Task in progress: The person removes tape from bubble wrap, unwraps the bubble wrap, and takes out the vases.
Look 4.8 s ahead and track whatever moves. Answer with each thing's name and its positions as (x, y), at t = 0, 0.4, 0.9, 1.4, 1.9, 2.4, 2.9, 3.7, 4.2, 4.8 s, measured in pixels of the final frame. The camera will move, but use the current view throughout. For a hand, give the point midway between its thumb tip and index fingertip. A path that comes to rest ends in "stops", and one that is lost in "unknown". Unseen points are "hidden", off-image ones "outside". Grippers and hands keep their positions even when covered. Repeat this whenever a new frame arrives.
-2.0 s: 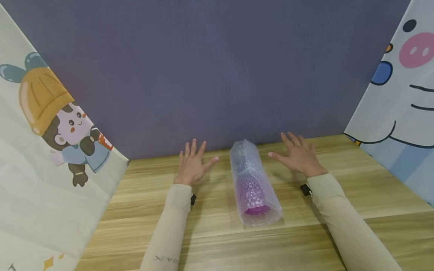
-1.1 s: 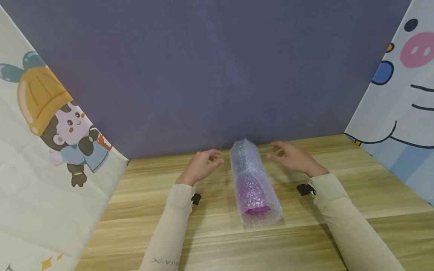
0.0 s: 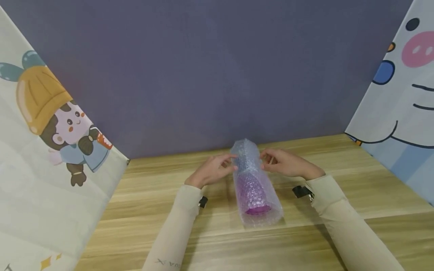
left hand: (240, 163) (244, 169) (247, 170) stops
right hand: (262, 163) (262, 164) (263, 167) (261, 169) (257, 172) (256, 173) (258, 172) (257, 170) stops

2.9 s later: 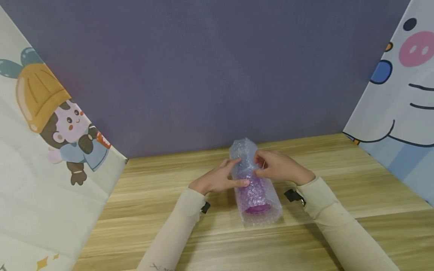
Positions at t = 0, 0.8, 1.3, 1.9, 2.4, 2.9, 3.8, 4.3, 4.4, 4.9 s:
clear bubble wrap sheet: (254, 182) (253, 183) (252, 182) (252, 182) (253, 182) (255, 182) (258, 165) stops
blue and purple glass vase: (252, 183) (251, 183) (251, 183) (251, 183) (251, 183) (253, 183) (257, 166) stops
left hand: (247, 170) (246, 170) (246, 170) (246, 170) (246, 170) (249, 169) (252, 154) stops
right hand: (258, 170) (257, 168) (254, 169) (255, 168) (255, 170) (256, 169) (259, 151) (260, 150) stops

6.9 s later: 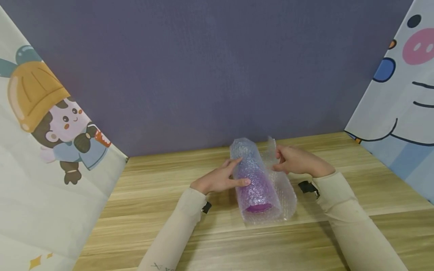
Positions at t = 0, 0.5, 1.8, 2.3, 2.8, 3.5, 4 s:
clear bubble wrap sheet: (262, 181) (264, 181) (268, 181) (271, 173) (275, 173) (278, 183) (279, 184)
blue and purple glass vase: (253, 182) (253, 182) (253, 182) (256, 176) (259, 175) (258, 183) (260, 184)
left hand: (248, 169) (247, 169) (248, 169) (249, 164) (251, 165) (256, 171) (264, 179)
right hand: (278, 166) (282, 159) (295, 164) (299, 157) (304, 156) (308, 170) (310, 173)

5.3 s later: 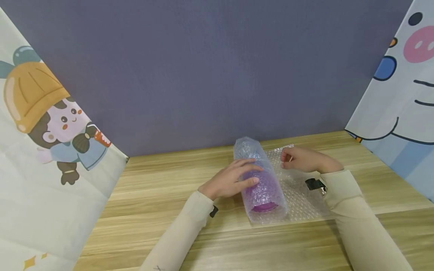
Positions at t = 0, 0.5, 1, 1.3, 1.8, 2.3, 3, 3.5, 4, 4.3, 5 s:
clear bubble wrap sheet: (277, 184) (275, 184) (273, 184) (271, 193) (271, 193) (269, 193) (267, 192) stops
blue and purple glass vase: (258, 181) (255, 182) (254, 182) (251, 190) (250, 190) (248, 189) (246, 189) (245, 190) stops
left hand: (263, 176) (260, 177) (258, 178) (255, 185) (253, 185) (248, 186) (241, 187) (239, 187) (244, 184) (250, 179) (251, 186)
right hand: (285, 166) (282, 175) (282, 177) (282, 186) stops

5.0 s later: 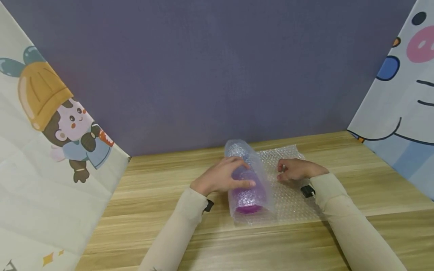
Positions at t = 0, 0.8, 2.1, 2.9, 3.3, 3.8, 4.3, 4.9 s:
clear bubble wrap sheet: (267, 184) (266, 185) (265, 183) (264, 182) (262, 183) (260, 183) stops
left hand: (254, 178) (256, 188) (255, 184) (254, 178) (251, 176) (244, 171) (237, 166) (227, 157)

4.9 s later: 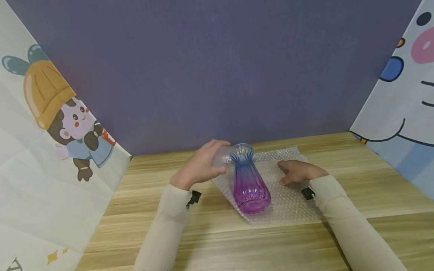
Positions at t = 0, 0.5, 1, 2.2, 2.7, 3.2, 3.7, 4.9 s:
clear bubble wrap sheet: (259, 184) (258, 185) (257, 184) (258, 175) (258, 175) (254, 169) (254, 169) (257, 165)
left hand: (229, 157) (224, 157) (222, 159) (221, 159) (218, 164) (217, 161) (217, 162) (221, 157)
right hand: (281, 174) (282, 174) (282, 173) (281, 163) (281, 163) (277, 156) (276, 156) (279, 152)

